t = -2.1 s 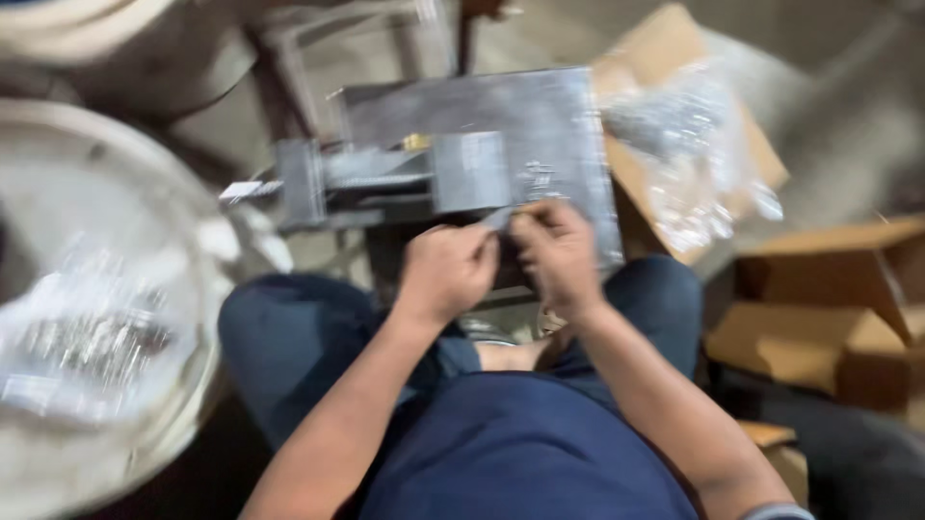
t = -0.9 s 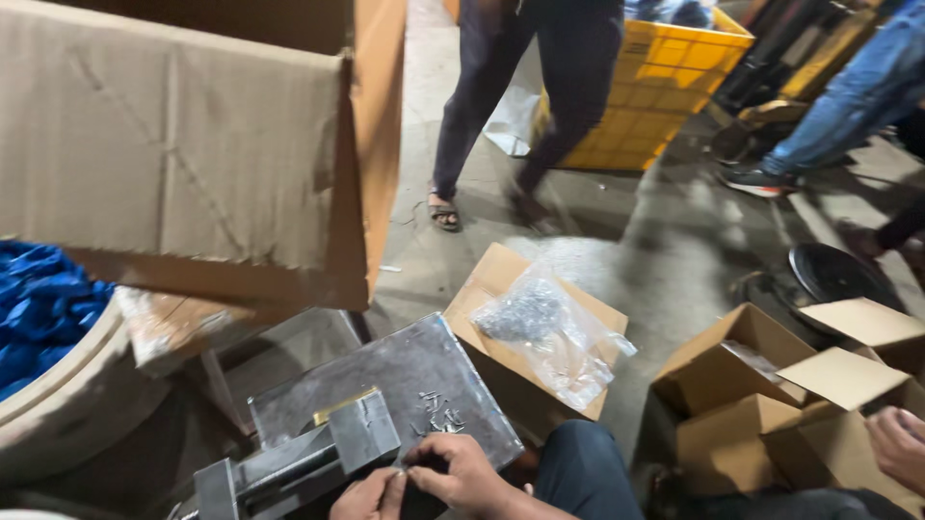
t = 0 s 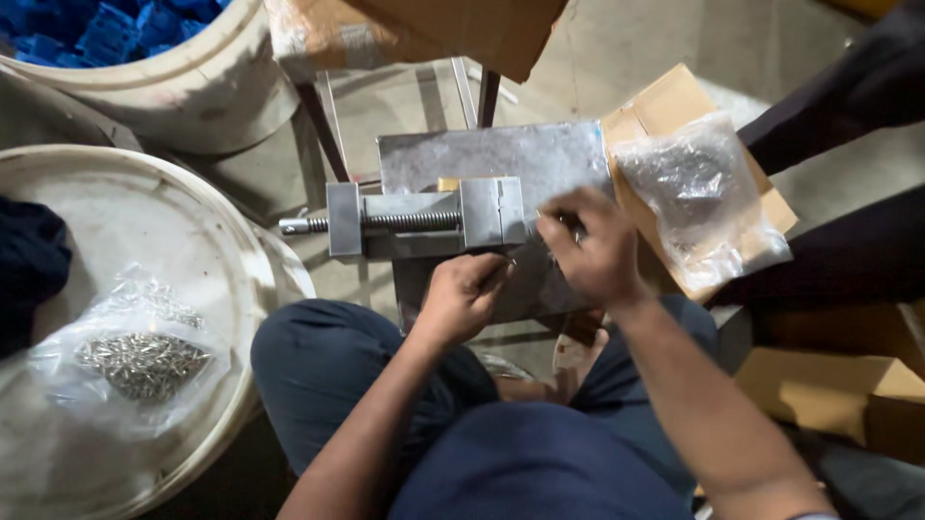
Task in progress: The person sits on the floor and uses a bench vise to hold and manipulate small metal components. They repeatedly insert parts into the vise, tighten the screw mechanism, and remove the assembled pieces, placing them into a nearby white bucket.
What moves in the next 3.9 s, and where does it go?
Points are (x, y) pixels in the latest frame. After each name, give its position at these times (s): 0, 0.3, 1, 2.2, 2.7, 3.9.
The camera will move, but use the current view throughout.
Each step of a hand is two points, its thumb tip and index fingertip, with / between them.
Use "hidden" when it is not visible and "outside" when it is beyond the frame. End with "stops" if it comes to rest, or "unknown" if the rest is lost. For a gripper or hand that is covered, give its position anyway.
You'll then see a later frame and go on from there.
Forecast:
small metal pin: (541, 212) (505, 196) (532, 235) (504, 197) stops
left hand: (509, 272)/(503, 270) (512, 271)/(508, 269) (511, 269)/(507, 269) (516, 271)/(508, 269) (515, 271)/(506, 270) (517, 274)/(519, 255)
right hand: (546, 241)/(548, 237) (516, 213)/(519, 204) (536, 247)/(535, 235) (514, 200)/(518, 193) (509, 201)/(511, 192) (553, 265)/(556, 259)

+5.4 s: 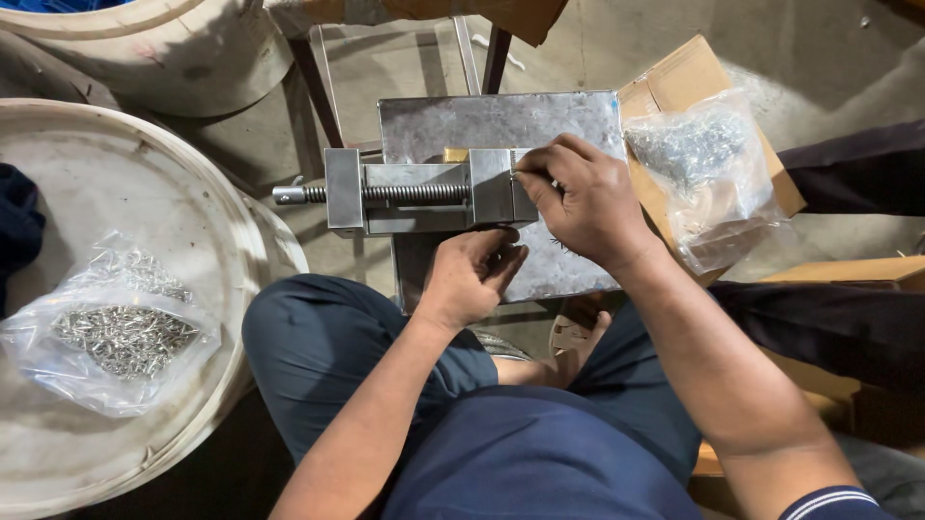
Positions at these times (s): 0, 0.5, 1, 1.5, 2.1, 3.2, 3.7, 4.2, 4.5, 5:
right hand: (525, 175)/(527, 166) (579, 187)/(578, 176) (587, 253)/(592, 239) (570, 239)/(581, 236) (569, 251)/(571, 240) (652, 278)/(648, 278) unknown

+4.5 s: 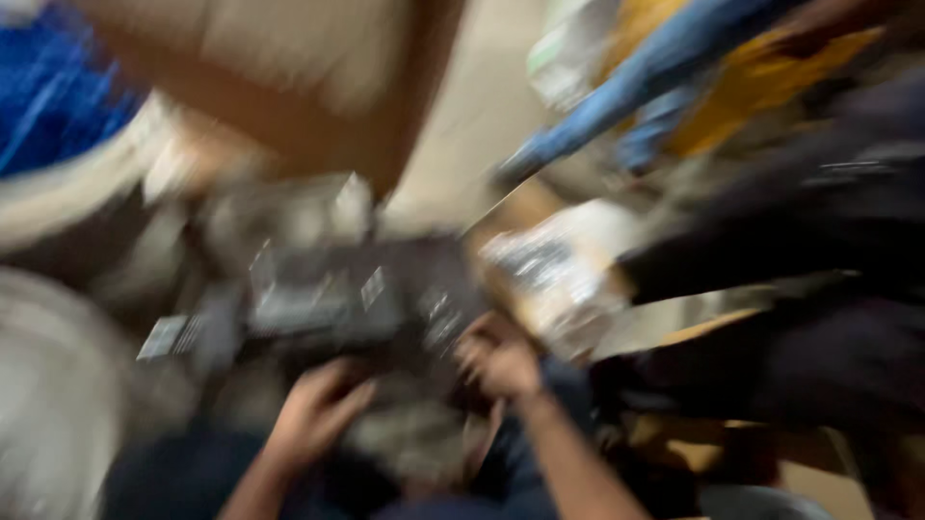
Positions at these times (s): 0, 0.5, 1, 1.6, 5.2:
left hand: (374, 392)/(373, 373) (391, 372)/(384, 360) (393, 363)/(387, 359) (388, 361)/(382, 352) (424, 326)/(421, 330)
right hand: (457, 342)/(457, 333) (441, 320)/(444, 315) (390, 292)/(391, 287) (380, 298)/(382, 287) (842, 5)/outside

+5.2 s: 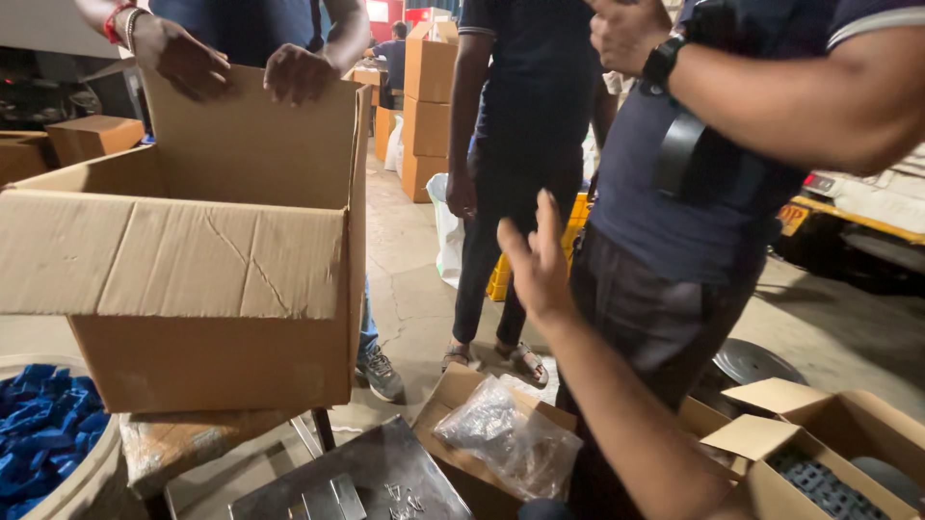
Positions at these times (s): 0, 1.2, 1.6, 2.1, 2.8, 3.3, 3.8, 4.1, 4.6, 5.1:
small metal pin: hidden hidden hidden hidden hidden outside (358, 489) (353, 491) (351, 491) (355, 508)
left hand: (387, 496)/(386, 502) (382, 518)/outside outside outside outside outside outside outside outside outside
right hand: (504, 228)/(543, 194) (479, 453)/(453, 323) (566, 247)/(630, 160) (471, 373)/(479, 272) (404, 513)/(403, 503) outside (362, 480)/(366, 479) (356, 484)/(360, 482) (353, 484)/(359, 481) (358, 504)/(357, 496)

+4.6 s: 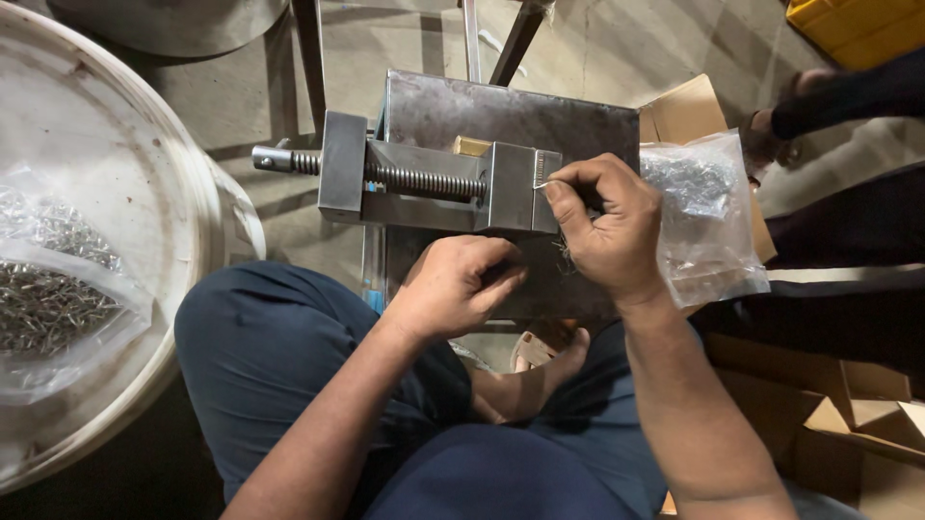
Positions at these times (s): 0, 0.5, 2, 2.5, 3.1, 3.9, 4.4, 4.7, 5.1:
small metal pin: (541, 185) (532, 210) stops
small metal pin: hidden hidden (546, 292) (541, 276) (543, 213) stops
small metal pin: hidden hidden hidden hidden hidden hidden (552, 291) (539, 278) (552, 219)
left hand: (521, 277)/(514, 265) (519, 278)/(518, 255) (525, 293)/(532, 268) (526, 295)/(522, 284) (528, 284)/(520, 264) (526, 288)/(524, 273) (531, 292)/(531, 269) (530, 290)/(525, 283) (533, 287)/(520, 275)
right hand: (551, 182)/(560, 183) (541, 210)/(547, 200) (561, 294)/(556, 294) (556, 277)/(562, 274) (557, 218)/(561, 210) (602, 304)/(603, 284) (569, 293)/(563, 290) (551, 281)/(552, 274) (574, 219)/(579, 214)

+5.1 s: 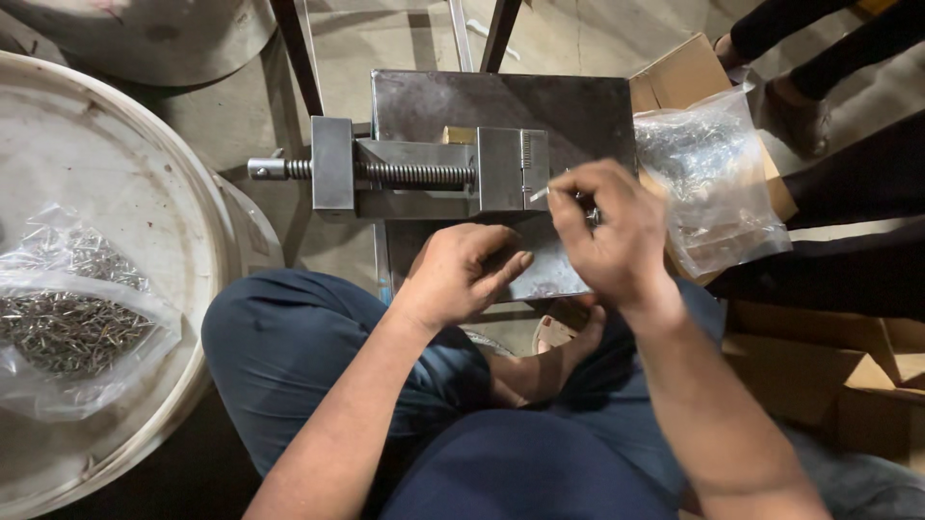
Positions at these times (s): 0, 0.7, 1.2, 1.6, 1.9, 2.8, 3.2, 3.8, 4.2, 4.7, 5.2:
right hand: (558, 191)/(563, 185) (536, 183)/(538, 173) (615, 239)/(617, 231) (608, 255)/(606, 241) (607, 245)/(608, 231) (558, 221)/(565, 214) (542, 182)/(550, 176) (538, 189)/(542, 175) (621, 233)/(623, 226) (564, 242)/(599, 209) (595, 230)/(597, 216)

